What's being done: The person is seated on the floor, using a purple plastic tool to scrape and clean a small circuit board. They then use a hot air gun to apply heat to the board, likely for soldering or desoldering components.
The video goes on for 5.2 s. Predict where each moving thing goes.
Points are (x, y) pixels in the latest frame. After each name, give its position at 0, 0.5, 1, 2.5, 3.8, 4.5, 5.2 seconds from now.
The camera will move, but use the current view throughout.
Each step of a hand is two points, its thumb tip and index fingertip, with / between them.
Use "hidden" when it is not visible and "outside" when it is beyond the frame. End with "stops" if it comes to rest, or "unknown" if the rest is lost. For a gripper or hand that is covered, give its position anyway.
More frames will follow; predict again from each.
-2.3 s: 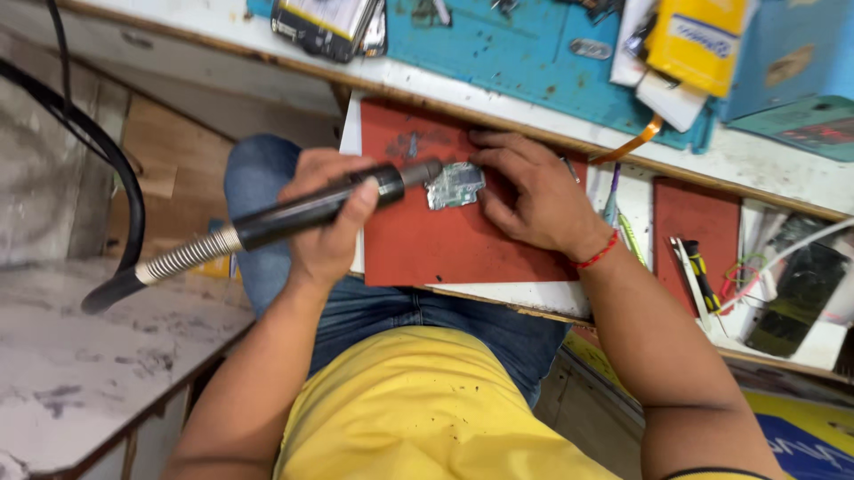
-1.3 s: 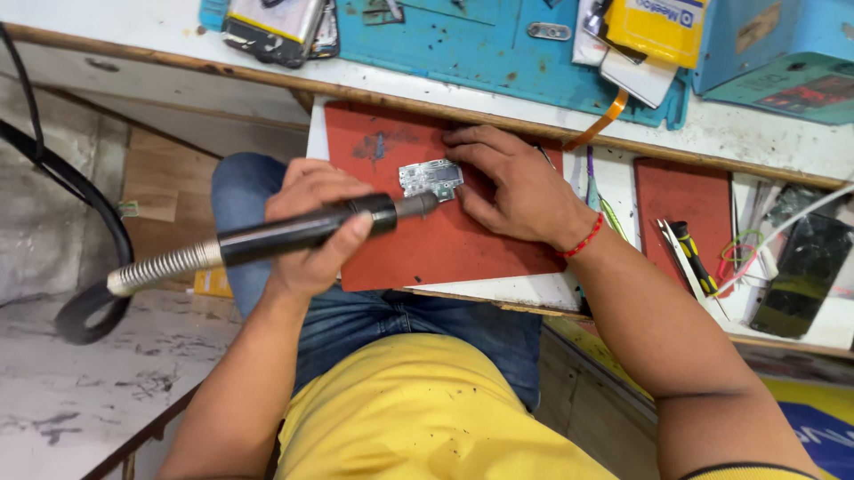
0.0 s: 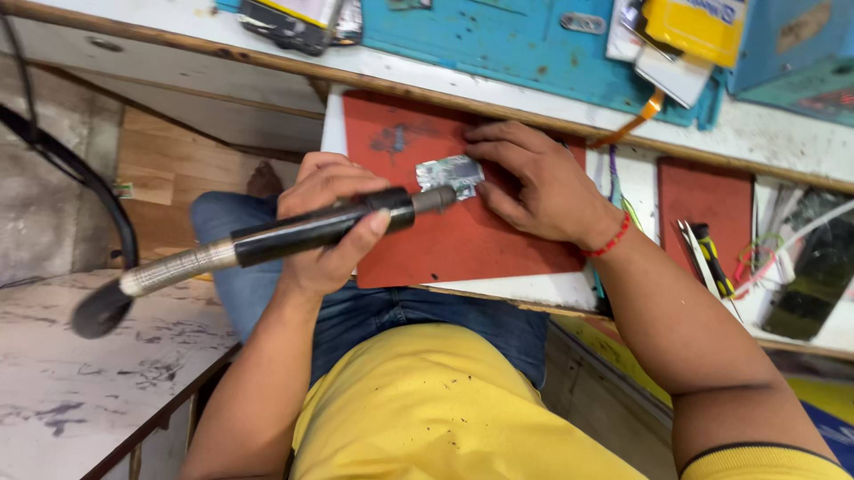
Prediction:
left hand: (390, 215)/(380, 184) (398, 211)/(389, 183) (388, 211)/(380, 183) (379, 220)/(374, 197) (393, 228)/(381, 199) (389, 231)/(381, 202) (390, 220)/(378, 193)

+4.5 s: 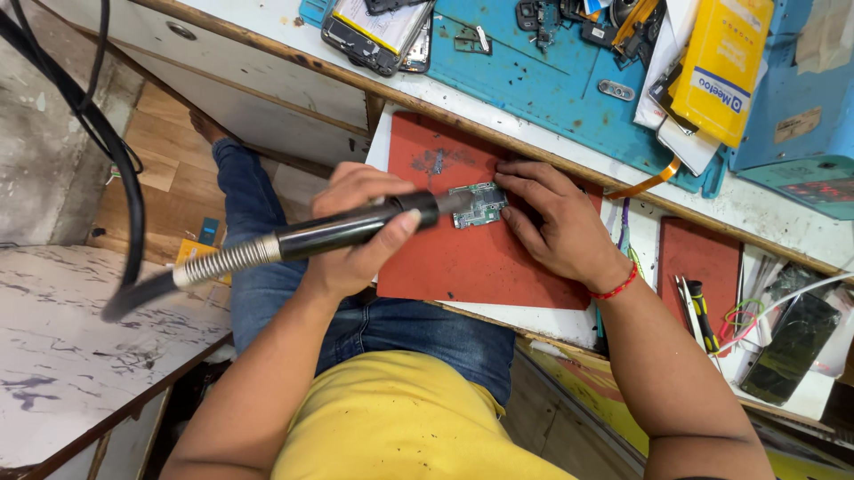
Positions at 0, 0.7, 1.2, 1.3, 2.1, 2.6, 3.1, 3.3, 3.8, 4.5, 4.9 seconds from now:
black hot air gun: (352, 228) (360, 228) (355, 225) (366, 238) (363, 240) (370, 247) (365, 234) (368, 236) (343, 222) (352, 219) (356, 234)
left hand: (421, 230)/(416, 202) (423, 219)/(413, 194) (423, 222)/(413, 198) (428, 232)/(420, 205) (423, 227)/(414, 201) (429, 236)/(423, 219) (426, 231)/(414, 199) (428, 234)/(418, 201) (407, 217)/(402, 196) (415, 218)/(408, 195) (414, 217)/(405, 194)

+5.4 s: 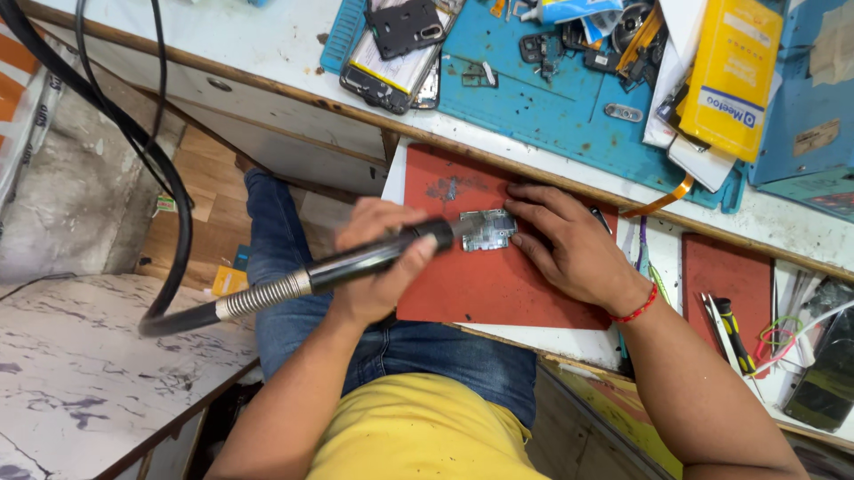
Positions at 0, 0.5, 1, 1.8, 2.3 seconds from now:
left hand: (433, 245)/(423, 218) (429, 245)/(419, 219) (442, 257)/(430, 220) (444, 265)/(433, 229) (435, 266)/(431, 236)

